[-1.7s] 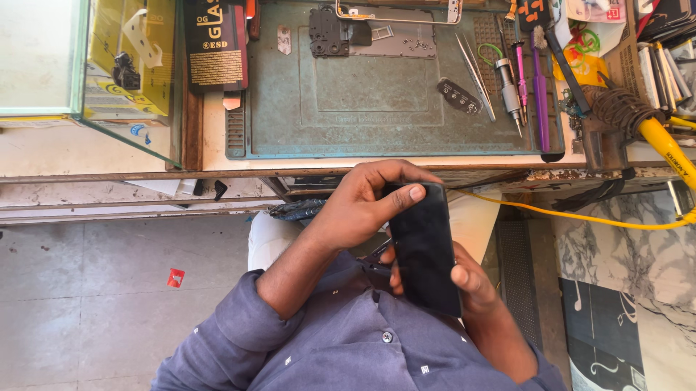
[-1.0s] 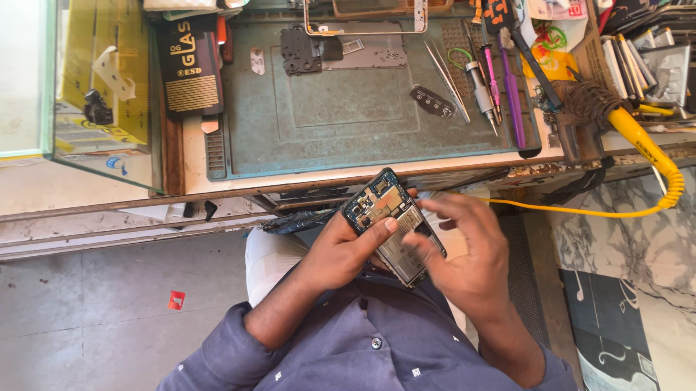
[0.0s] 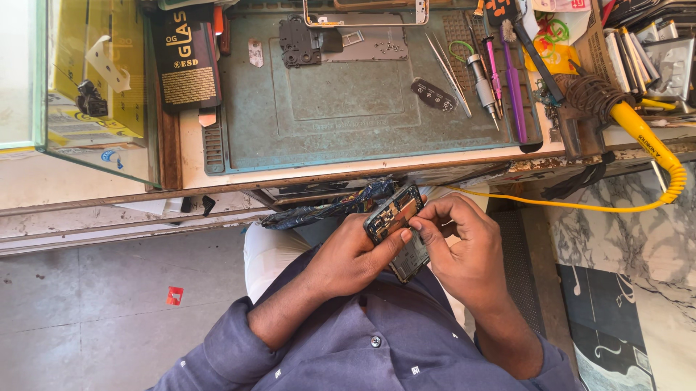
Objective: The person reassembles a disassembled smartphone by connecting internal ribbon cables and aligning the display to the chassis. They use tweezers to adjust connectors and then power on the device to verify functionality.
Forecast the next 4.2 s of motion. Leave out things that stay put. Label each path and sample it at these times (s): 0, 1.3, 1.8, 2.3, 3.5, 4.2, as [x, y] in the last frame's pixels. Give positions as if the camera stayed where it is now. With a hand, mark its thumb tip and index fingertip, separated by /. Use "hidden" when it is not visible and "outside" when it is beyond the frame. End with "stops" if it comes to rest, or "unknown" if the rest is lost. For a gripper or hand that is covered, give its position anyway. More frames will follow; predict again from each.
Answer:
left hand: [406, 237]/[402, 238] [399, 237]/[408, 216] [394, 235]/[406, 217] [387, 225]/[402, 206] [399, 244]/[418, 199] [388, 227]/[409, 182]
right hand: [415, 221]/[424, 217] [426, 213]/[423, 205] [427, 215]/[422, 207] [432, 213]/[428, 203] [428, 227]/[419, 220] [429, 219]/[418, 207]

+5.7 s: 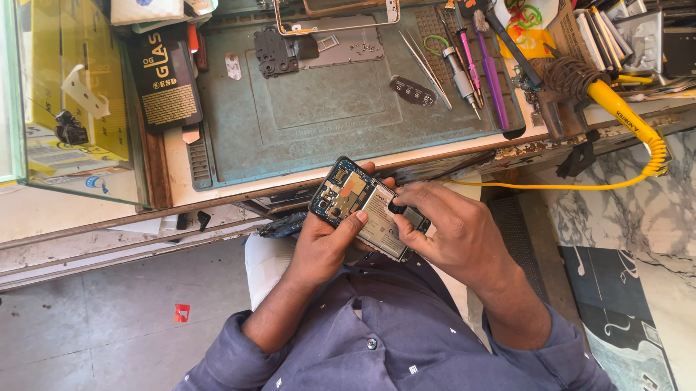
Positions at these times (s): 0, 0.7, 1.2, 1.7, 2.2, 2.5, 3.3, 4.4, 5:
smartphone with exposed internals: [370, 211] [371, 214] [373, 221] [387, 241] [390, 242] [390, 242] [391, 243] stops
left hand: [364, 213]/[368, 168] [359, 213]/[367, 166] [362, 220]/[371, 173] [384, 245]/[401, 209] [387, 246]/[405, 221] [387, 247]/[406, 218] [391, 240]/[405, 215] [398, 249]/[410, 228] [405, 235]/[413, 222]
right hand: [394, 222]/[401, 199] [401, 221]/[400, 194] [406, 212]/[407, 190] [412, 226]/[406, 196] [413, 234]/[409, 199] [411, 232]/[409, 199] [416, 217]/[409, 193] [405, 211]/[409, 209] [405, 207]/[409, 203]

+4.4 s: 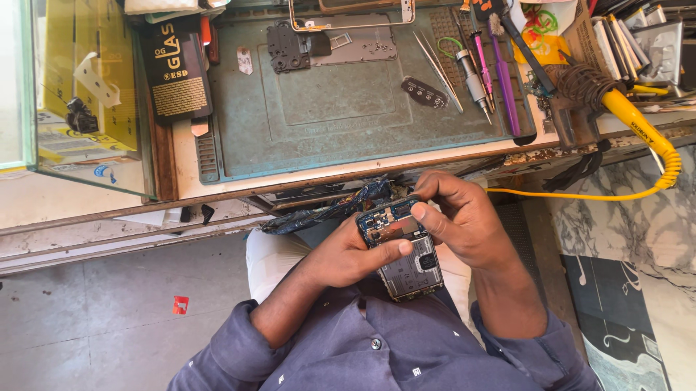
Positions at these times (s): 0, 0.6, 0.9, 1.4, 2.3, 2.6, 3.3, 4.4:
smartphone with exposed internals: [401, 249] [402, 246] [395, 245] [393, 244] [396, 247] [395, 246] [386, 221] [395, 273]
left hand: [406, 249]/[418, 229] [413, 235]/[422, 222] [409, 226]/[414, 215] [406, 222]/[409, 215] [412, 226]/[416, 218] [410, 223]/[415, 213] [364, 180]/[388, 174] [408, 247]/[373, 243]
right hand: [415, 211]/[418, 209] [415, 207]/[419, 203] [416, 211]/[417, 203] [421, 206]/[407, 194] [424, 210]/[411, 197] [416, 205]/[409, 198] [405, 229]/[396, 211] [412, 254]/[398, 244]

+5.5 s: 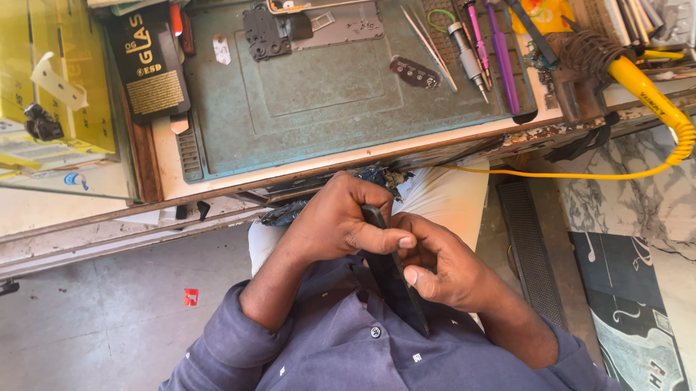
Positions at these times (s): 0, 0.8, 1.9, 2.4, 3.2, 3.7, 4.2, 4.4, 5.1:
smartphone with exposed internals: [394, 272] [394, 272] [392, 272] [392, 273] [390, 272] [389, 270] [383, 270] [368, 225] [353, 235]
left hand: [406, 244]/[371, 239] [409, 241]/[382, 238] [409, 240]/[370, 236] [409, 240]/[369, 234] [408, 239]/[365, 232] [406, 236]/[369, 231] [395, 250]/[385, 215] [335, 245]/[344, 107] [302, 197]/[385, 185]
right hand: [407, 274]/[393, 250] [409, 272]/[409, 265] [411, 271]/[430, 265] [410, 270]/[430, 265] [411, 271]/[432, 264] [412, 266]/[381, 242] [398, 297]/[377, 241] [368, 285]/[388, 229] [402, 185]/[399, 175]

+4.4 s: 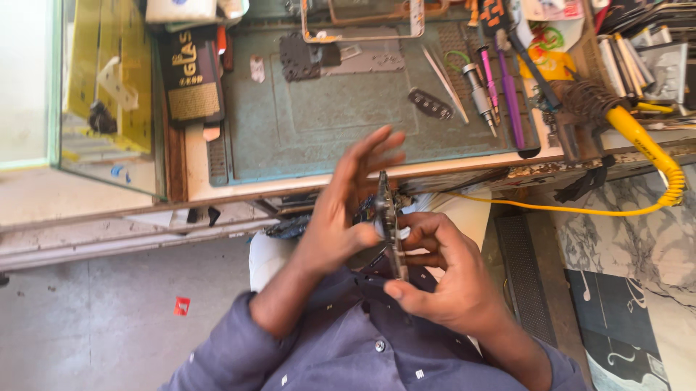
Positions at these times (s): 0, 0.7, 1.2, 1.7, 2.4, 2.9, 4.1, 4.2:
smartphone with exposed internals: [391, 234] [375, 243] [377, 246] [380, 248] [380, 248] [379, 248] [369, 237] [370, 237]
metal tweezers: [447, 85] [447, 85] [447, 85] [447, 85] [447, 85] [447, 85] [538, 103] [543, 132]
left hand: [377, 238]/[383, 126] [334, 203]/[406, 200] [335, 207]/[407, 209] [338, 210]/[411, 214] [340, 214]/[411, 219] [335, 212]/[409, 219] [322, 188]/[397, 177] [324, 188]/[398, 179]
right hand: [390, 288]/[409, 239] [425, 199]/[423, 190] [417, 199]/[413, 197] [417, 206]/[414, 207] [415, 207]/[412, 205] [414, 210]/[408, 208] [529, 102]/[535, 70] [515, 128]/[516, 107]

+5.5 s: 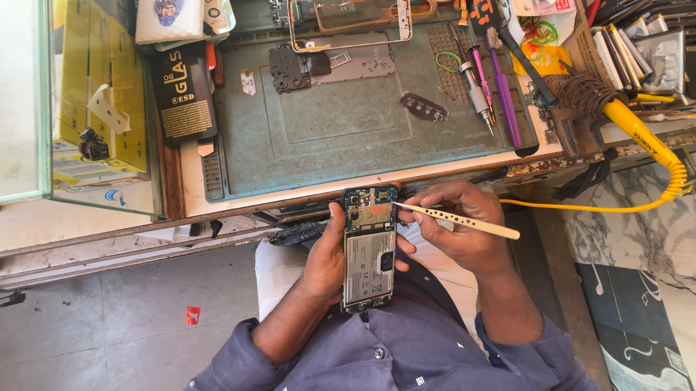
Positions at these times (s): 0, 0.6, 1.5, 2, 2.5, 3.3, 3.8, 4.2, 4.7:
metal tweezers: [457, 219] [455, 208] [482, 197] [462, 226] [455, 228] [484, 169] [421, 164] [401, 168] [399, 189]
left hand: [329, 204]/[399, 209] [322, 201]/[398, 200] [325, 205]/[402, 196] [337, 215]/[404, 226] [344, 215]/[409, 231] [337, 196]/[403, 188] [320, 195]/[411, 220] stops
right hand: [421, 219]/[428, 204] [422, 214]/[435, 205] [455, 195]/[447, 180] [423, 207]/[416, 195] [416, 204]/[414, 199] [427, 181]/[412, 164] [386, 192]/[384, 184] [373, 201]/[372, 190] [374, 215]/[372, 198]

